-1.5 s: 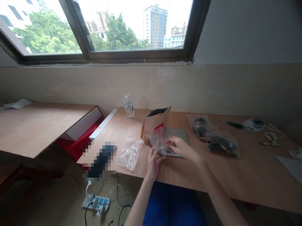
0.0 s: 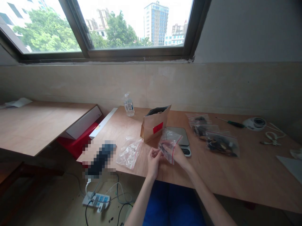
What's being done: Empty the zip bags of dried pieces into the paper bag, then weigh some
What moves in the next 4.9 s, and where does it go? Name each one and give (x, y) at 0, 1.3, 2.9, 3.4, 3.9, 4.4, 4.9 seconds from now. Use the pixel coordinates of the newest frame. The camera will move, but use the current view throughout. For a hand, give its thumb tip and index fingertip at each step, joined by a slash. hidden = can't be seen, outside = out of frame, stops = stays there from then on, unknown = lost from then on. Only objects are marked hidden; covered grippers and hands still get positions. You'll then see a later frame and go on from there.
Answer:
clear zip bag: (169, 146) (130, 151) stops
clear zip bag: (223, 144) (223, 144) (223, 144) (221, 144) (224, 145) (233, 154) (162, 155)
smartphone with white edge: (101, 161) (101, 161) (101, 161) (102, 157) (99, 151) stops
handful of dark dried pieces: (168, 148) (156, 110) hidden hidden hidden hidden hidden
left hand: (162, 151)/(160, 153) (124, 153)/(125, 150) (123, 146)/(121, 143) (110, 157)/(99, 148) (106, 148)/(98, 138) (137, 148)/(134, 141) (168, 152)/(170, 157)
right hand: (162, 146)/(161, 144) (159, 110)/(154, 111) (172, 157)/(171, 153) (228, 146)/(223, 142) (227, 136)/(230, 138) (243, 149)/(241, 149) (169, 151)/(167, 154)

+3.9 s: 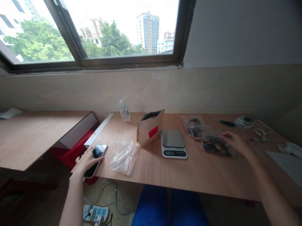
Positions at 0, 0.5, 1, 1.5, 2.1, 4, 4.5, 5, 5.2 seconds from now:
clear zip bag: (218, 145) (224, 153) (157, 159) (158, 159) (161, 162) (153, 149) (151, 152) (154, 150) (155, 150)
handful of dark dried pieces: hidden hidden hidden hidden hidden (158, 148) (160, 137) (147, 117) (150, 116)
left hand: (103, 156)/(94, 146) (134, 154)/(131, 146) (163, 156)/(166, 161) (160, 156)/(162, 162) (161, 160)/(163, 166) (150, 151)/(153, 147) (143, 151)/(147, 144) (146, 150)/(150, 144) (147, 150)/(151, 144)
right hand: (220, 135)/(223, 137) (234, 147)/(232, 147) (165, 155)/(164, 158) (162, 156)/(162, 161) (161, 162)/(159, 166) (156, 153)/(148, 141) (160, 137)/(158, 134) (147, 114)/(143, 115) (149, 116)/(144, 117)

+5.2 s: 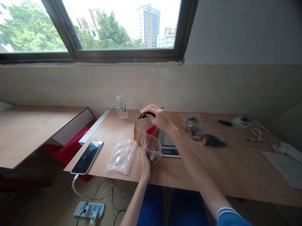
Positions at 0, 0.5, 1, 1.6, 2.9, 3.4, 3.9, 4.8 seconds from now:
handful of brown dried pieces: hidden hidden hidden hidden hidden (160, 149) (161, 146) (161, 139)
left hand: (143, 149)/(148, 143) (143, 149)/(147, 143) (143, 149)/(148, 143) (143, 148)/(148, 142) (145, 149)/(150, 145) (155, 157)/(155, 153) (157, 153)/(155, 147) (152, 151)/(152, 146)
right hand: (146, 114)/(141, 115) (150, 115)/(143, 115) (151, 114)/(148, 114) (152, 113)/(149, 114) (161, 127)/(154, 124) (156, 153)/(152, 147) (156, 148)/(156, 147) (162, 140)/(162, 138)

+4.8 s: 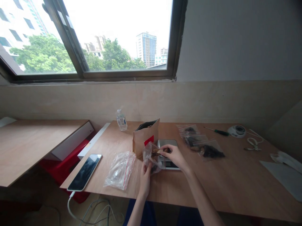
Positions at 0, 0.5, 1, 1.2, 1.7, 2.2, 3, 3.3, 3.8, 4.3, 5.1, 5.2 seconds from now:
handful of brown dried pieces: (159, 151) (149, 119) (149, 123) (145, 126) hidden hidden hidden hidden hidden hidden hidden hidden
small dark dried pieces: hidden hidden hidden hidden hidden hidden hidden hidden (155, 161) (156, 160) (161, 153) (163, 149)
left hand: (151, 164)/(151, 158) (150, 163)/(151, 160) (151, 164)/(152, 160) (151, 164)/(152, 160) (151, 164)/(151, 160) (152, 163)/(152, 160) (151, 165)/(150, 160) (154, 168)/(152, 160) (154, 165)/(152, 160) (154, 166)/(154, 170) (152, 165)/(155, 166) (153, 165)/(155, 167)
right hand: (160, 151)/(160, 149) (149, 121)/(149, 120) (149, 124)/(144, 125) (148, 124)/(141, 126) (147, 124)/(142, 123) (151, 128)/(147, 128) (157, 126)/(155, 128) (160, 153)/(156, 154) (155, 159)/(151, 158) (159, 165)/(153, 161) (162, 154)/(161, 149) (165, 150)/(164, 145)

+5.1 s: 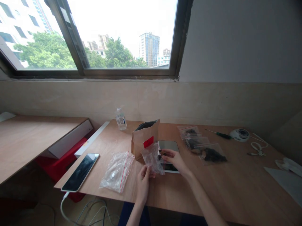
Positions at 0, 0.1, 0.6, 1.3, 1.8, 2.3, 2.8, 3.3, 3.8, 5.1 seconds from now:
clear zip bag: (153, 159) (154, 159) (154, 159) (155, 160) (157, 162) (162, 163) (153, 171) (150, 174) (118, 171) (118, 171)
clear zip bag: (213, 154) (213, 154) (213, 154) (213, 154) (213, 154) (213, 154) (213, 154) (213, 154) (214, 154) (154, 172)
small dark dried pieces: (160, 154) (162, 151) (143, 119) hidden hidden hidden hidden hidden hidden hidden
left hand: (151, 167)/(153, 169) (151, 167)/(153, 169) (152, 167)/(153, 170) (152, 167)/(154, 169) (155, 170)/(156, 172) (155, 167)/(156, 162) (146, 160)/(147, 165) (142, 167)/(144, 168) (113, 159)/(107, 155) (159, 170)/(163, 173)
right hand: (162, 157)/(161, 151) (165, 152)/(164, 147) (146, 124)/(144, 118) (163, 136)/(159, 136) (161, 155)/(160, 155) (170, 153)/(168, 154) (164, 160)/(161, 159) (167, 150)/(163, 154) (201, 158)/(206, 153) (162, 173)/(158, 171)

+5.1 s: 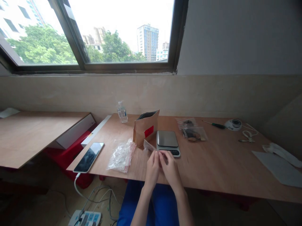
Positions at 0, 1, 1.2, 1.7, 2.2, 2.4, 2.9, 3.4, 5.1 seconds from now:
clear zip bag: (153, 151) (161, 155) (168, 147) (149, 149) (149, 149) (149, 149) (149, 146) (150, 146) (152, 147)
handful of dark dried pieces: hidden hidden hidden hidden (154, 151) (155, 149) (154, 140) (150, 113) hidden
left hand: (158, 152)/(162, 155) (162, 160)/(159, 171) (156, 157)/(161, 164) (157, 158)/(152, 148) (152, 158)/(148, 148) (152, 157)/(149, 148) (151, 155)/(149, 148) (152, 155)/(151, 150) (152, 156)/(149, 148)
right hand: (160, 154)/(157, 153) (174, 151)/(171, 152) (180, 140)/(178, 141) (158, 147)/(154, 146) (152, 157)/(144, 148) (156, 156)/(146, 150) (154, 144)/(152, 138) (150, 115)/(150, 110) unknown

